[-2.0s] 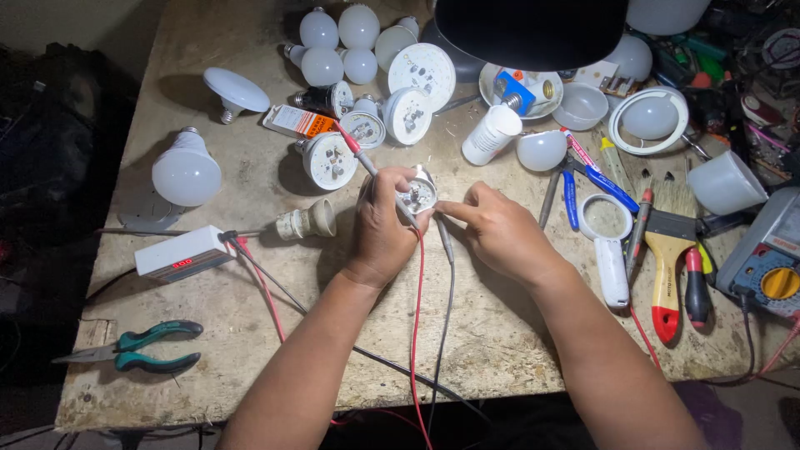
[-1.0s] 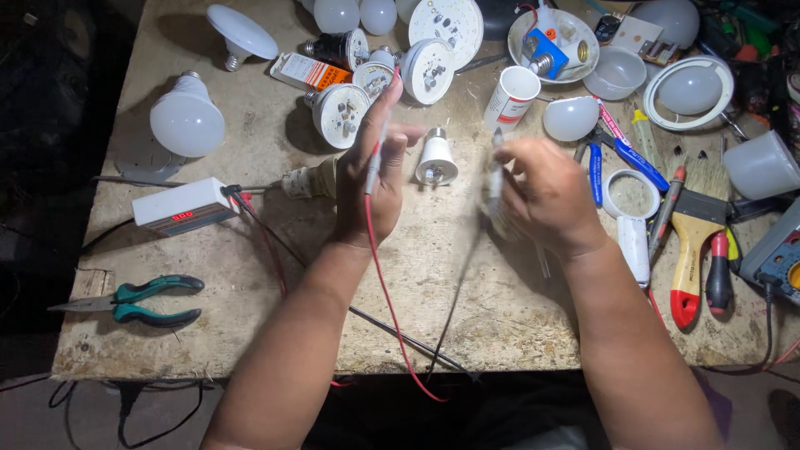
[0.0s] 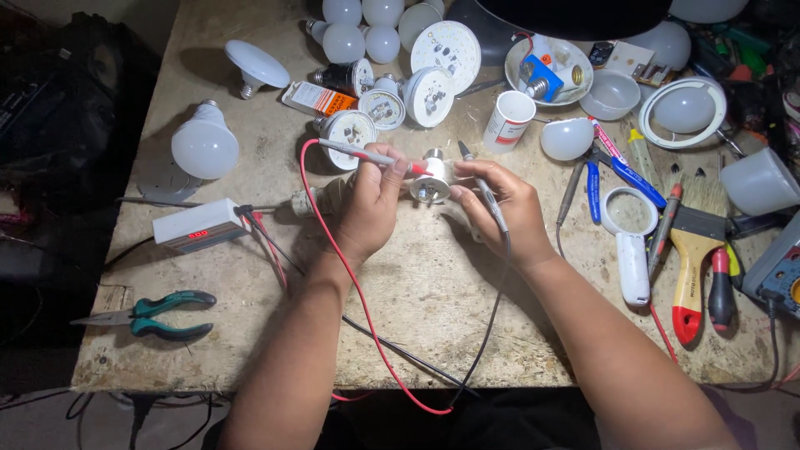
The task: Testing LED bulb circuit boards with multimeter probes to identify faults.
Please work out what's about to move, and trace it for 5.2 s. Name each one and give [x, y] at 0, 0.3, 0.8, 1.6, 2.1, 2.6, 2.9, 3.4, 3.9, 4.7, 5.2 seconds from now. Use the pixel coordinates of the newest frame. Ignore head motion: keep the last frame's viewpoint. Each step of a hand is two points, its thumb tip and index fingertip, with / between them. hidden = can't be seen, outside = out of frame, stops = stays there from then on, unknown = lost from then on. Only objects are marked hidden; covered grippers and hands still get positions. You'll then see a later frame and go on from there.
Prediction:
red-tipped test probe with red lead: [375, 157] [392, 165] [411, 182] [371, 203] [379, 210] [383, 211] [384, 210] [384, 210] [380, 212] [388, 211] [388, 211]
black-tipped test probe with black lead: [486, 194] [515, 187] [528, 198] [494, 220] [483, 224] [482, 223] [486, 219] [488, 215] [492, 214] [492, 209] [495, 209]
left hand: [404, 158]/[405, 162] [418, 169]/[415, 171] [440, 186]/[438, 180] [410, 188]/[396, 183] [408, 198]/[395, 192] [407, 199]/[398, 194] [409, 201]/[399, 195] [403, 205]/[394, 199] [409, 202]/[399, 194] stops
right hand: [455, 189]/[458, 166] [489, 168]/[473, 152] [489, 180]/[494, 169] [453, 205]/[459, 196] [442, 209]/[448, 197] [446, 205]/[452, 194] [447, 203]/[453, 192] [451, 200]/[453, 190] [452, 199]/[452, 192] [456, 200]/[458, 189] [456, 200]/[459, 188]

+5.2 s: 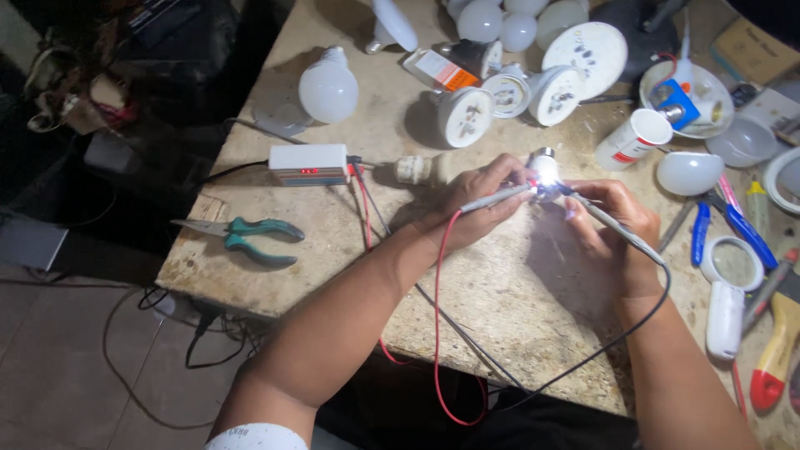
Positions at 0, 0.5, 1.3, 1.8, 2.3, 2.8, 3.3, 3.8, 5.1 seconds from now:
small white LED bulb without dome: [545, 174] [556, 174] [559, 176] [558, 176] [554, 174] [553, 175] [560, 173] stops

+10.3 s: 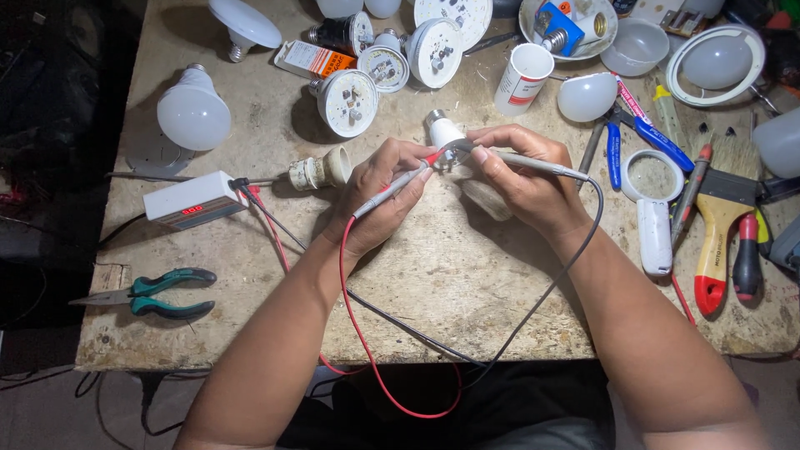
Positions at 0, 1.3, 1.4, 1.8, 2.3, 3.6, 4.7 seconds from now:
small white LED bulb without dome: [446, 139] [463, 135] [464, 136] [462, 135] [459, 136] hidden [461, 143]
red-tipped test probe with red lead: [395, 185] [409, 180] [408, 180] [406, 177] [406, 176] [413, 178] [411, 182]
left hand: [426, 170]/[416, 164] [441, 169]/[430, 164] [439, 168]/[428, 163] [440, 165]/[429, 161] [442, 163]/[428, 159] [440, 175]/[444, 146] [448, 170]/[434, 167]
right hand: [475, 149]/[476, 143] [491, 152]/[490, 145] [492, 150]/[489, 144] [493, 150]/[491, 144] [488, 151]/[483, 143] [476, 194]/[463, 155] [493, 154]/[492, 146]

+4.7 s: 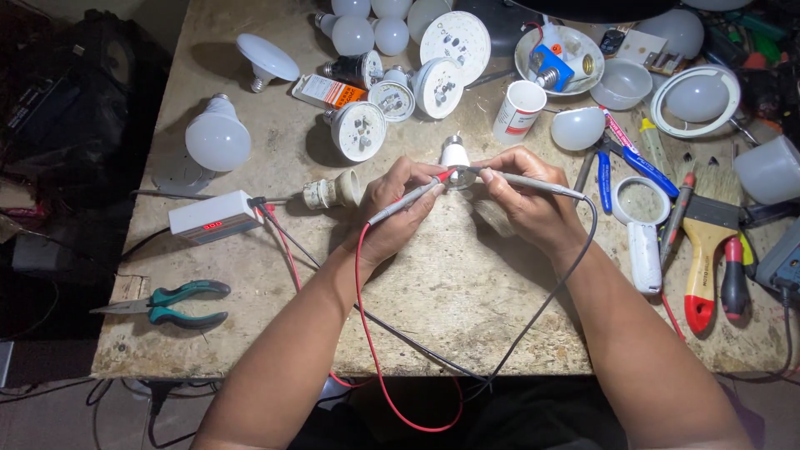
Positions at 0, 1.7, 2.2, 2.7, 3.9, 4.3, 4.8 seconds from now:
small white LED bulb without dome: [455, 162] hidden hidden [442, 173] stops
red-tipped test probe with red lead: [409, 198] [443, 166] [431, 181] [399, 209] stops
left hand: [442, 186]/[430, 184] [456, 161]/[449, 121] [448, 185]/[453, 170] [427, 202]/[423, 193] [430, 196]/[418, 191] stops

